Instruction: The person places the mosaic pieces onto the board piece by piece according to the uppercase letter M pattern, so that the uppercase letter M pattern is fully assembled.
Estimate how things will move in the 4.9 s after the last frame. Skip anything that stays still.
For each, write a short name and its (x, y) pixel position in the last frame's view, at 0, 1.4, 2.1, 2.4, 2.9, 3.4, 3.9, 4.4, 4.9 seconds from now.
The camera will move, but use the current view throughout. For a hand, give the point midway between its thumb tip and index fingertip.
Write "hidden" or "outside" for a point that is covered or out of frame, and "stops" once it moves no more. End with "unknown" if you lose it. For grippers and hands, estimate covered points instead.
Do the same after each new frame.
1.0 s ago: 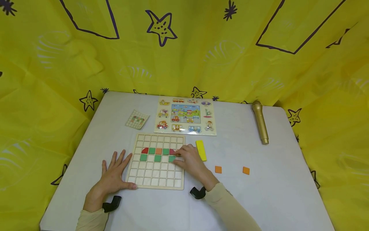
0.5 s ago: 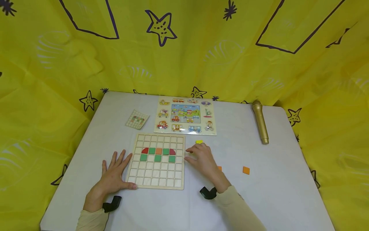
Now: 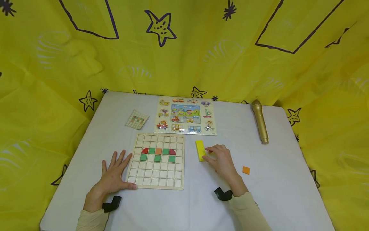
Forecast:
orange square mosaic tile: hidden (219, 169) (218, 163) (216, 155) (196, 146) (174, 147) (151, 158) (142, 163) (142, 165)
right hand: (206, 155) (219, 171) (219, 163) (216, 156) (196, 149) (174, 149) (151, 160) (143, 164) (142, 166)

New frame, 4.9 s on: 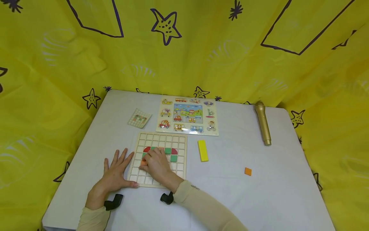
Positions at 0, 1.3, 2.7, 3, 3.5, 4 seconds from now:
right hand: (144, 165) (169, 153) (248, 161) (251, 167) (250, 171) (251, 171)

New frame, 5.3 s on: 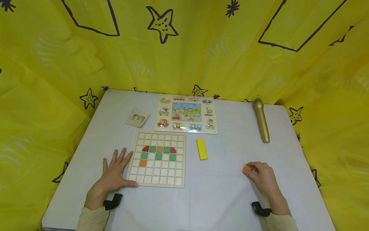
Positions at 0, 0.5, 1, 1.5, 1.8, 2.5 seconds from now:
orange square mosaic tile: (247, 168) (238, 163) (211, 152) (187, 151) (177, 158) (172, 164)
right hand: (249, 169) (241, 164) (212, 154) (187, 153) (177, 160) (173, 166)

